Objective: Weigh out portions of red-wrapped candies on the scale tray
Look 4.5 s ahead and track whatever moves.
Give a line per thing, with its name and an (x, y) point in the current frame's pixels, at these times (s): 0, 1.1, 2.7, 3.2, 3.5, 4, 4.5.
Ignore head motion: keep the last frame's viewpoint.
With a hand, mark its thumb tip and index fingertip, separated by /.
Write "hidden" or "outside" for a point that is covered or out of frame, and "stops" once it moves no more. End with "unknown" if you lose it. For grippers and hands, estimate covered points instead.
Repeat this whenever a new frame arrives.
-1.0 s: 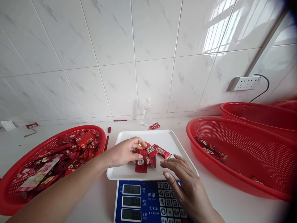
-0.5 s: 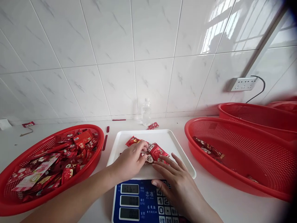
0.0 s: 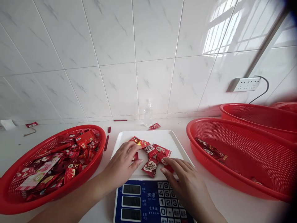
red candy packet with white label: (164, 160) (151, 166) stops
handful of floral red and orange candy packets: hidden hidden hidden hidden hidden (103, 165) (95, 171)
left hand: (141, 160)/(143, 152) (104, 149)/(109, 150) (86, 142)/(83, 146) (82, 158)/(93, 149) (84, 147)/(90, 145) (101, 158)/(102, 165) (92, 163)/(98, 162)
right hand: (163, 168)/(162, 159) (159, 181)/(155, 167) unknown

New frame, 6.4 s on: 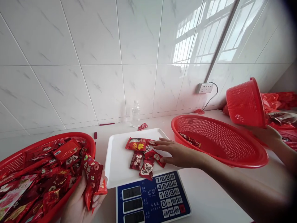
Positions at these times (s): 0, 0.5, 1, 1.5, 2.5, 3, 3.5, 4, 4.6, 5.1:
dark red candy packet with cream label: (147, 168) (145, 169) (147, 166) (151, 161) (151, 161) (151, 161) (148, 160) (149, 162) stops
red candy packet with white label: (159, 159) hidden hidden hidden (161, 151) (162, 149) (154, 151) (157, 149) (160, 147) hidden
right hand: (161, 160)/(151, 148) (153, 180)/(143, 173) (144, 179)/(134, 172) (138, 152)/(132, 147) (160, 148)/(154, 143) (159, 151)/(153, 147) (152, 159)/(144, 145) (138, 157)/(134, 143) (159, 144)/(154, 139) (156, 148)/(151, 141)

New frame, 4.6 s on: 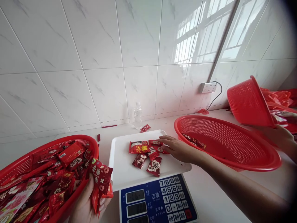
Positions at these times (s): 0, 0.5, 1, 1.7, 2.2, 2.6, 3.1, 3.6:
red candy packet with white label: (163, 149) hidden hidden hidden (164, 155) (165, 159) stops
right hand: (161, 146)/(157, 140) (158, 150)/(153, 143) (158, 167)/(148, 151) (155, 150)/(150, 142) (157, 146)/(152, 144) (160, 145)/(156, 146) (163, 145)/(156, 146) (149, 146)/(140, 145)

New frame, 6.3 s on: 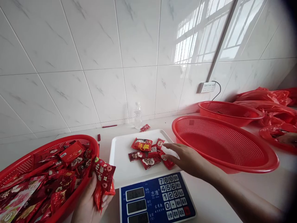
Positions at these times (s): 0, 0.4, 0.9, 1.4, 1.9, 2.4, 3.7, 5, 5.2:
dark red candy packet with cream label: (150, 162) (150, 162) (150, 162) (150, 162) (150, 162) (144, 162) hidden (218, 147) (218, 147)
red candy packet with white label: (168, 161) (166, 151) hidden hidden hidden hidden hidden hidden hidden
red candy packet with white lettering: (158, 146) (158, 146) (158, 146) (156, 153) (187, 135) (198, 147) hidden hidden hidden
handful of floral red and orange candy packets: (103, 180) (104, 179) (104, 180) (104, 180) (104, 181) (103, 180) (112, 182) (139, 157) (145, 154)
left hand: (98, 173)/(101, 185) (99, 172)/(102, 183) (98, 173)/(100, 187) (98, 174)/(100, 186) (97, 174)/(102, 185) (97, 174)/(100, 185) (108, 174)/(108, 179) (139, 167)/(138, 149) (145, 159)/(145, 148)
right hand: (166, 154)/(162, 144) (168, 154)/(162, 148) (166, 151)/(156, 143) (160, 151)/(156, 153) (189, 134)/(188, 131) (141, 174)/(131, 151) (175, 142)/(172, 133) (159, 160)/(154, 154) (158, 162)/(152, 154)

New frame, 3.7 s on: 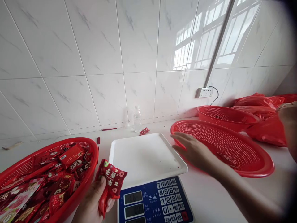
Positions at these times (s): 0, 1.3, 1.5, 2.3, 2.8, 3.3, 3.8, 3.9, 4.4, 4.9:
handful of floral red and orange candy packets: (110, 183) (138, 160) (144, 157) (149, 157) (153, 160) (158, 159) (156, 159) (157, 159) (156, 159) (159, 158)
pair of red and maroon candy packets: hidden hidden hidden hidden hidden hidden hidden hidden (72, 152) (137, 162)
left hand: (108, 176)/(107, 181) (137, 170)/(137, 152) (144, 162)/(144, 151) (152, 169)/(150, 156) (149, 167)/(153, 162) (79, 175)/(82, 166) (91, 164)/(91, 158) (92, 164)/(92, 159) (79, 155)/(75, 156) (133, 157)/(135, 152)
right hand: (173, 145)/(170, 137) (157, 164)/(153, 157) (156, 165)/(150, 157) (158, 161)/(155, 154) (158, 162)/(155, 155) (159, 165)/(157, 154) (158, 163)/(156, 154) (158, 163)/(155, 154) (159, 163)/(156, 154) (161, 158)/(157, 151)

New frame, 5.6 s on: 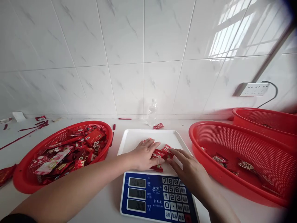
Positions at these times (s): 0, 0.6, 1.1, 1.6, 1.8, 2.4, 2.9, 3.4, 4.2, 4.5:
pair of red and maroon candy packets: (158, 157) (150, 154) stops
long orange-red candy packet: (95, 136) (98, 134) (122, 124) (159, 139) (160, 140) (157, 141) stops
left hand: (167, 161)/(161, 144) (103, 134)/(102, 130) (121, 125)/(123, 123) (161, 143)/(164, 137) (160, 152)/(160, 136) (104, 127)/(105, 126) (93, 149)/(99, 142) (89, 143)/(89, 139) (87, 140)/(89, 137) (86, 139)/(94, 135)
right hand: (169, 158)/(167, 150) (170, 160)/(169, 149) (174, 153)/(171, 147) (175, 152)/(172, 145) (173, 155)/(170, 149) (175, 155)/(173, 149) (173, 155)/(171, 150) (174, 155)/(172, 151) (174, 155)/(171, 151) (176, 153)/(172, 150)

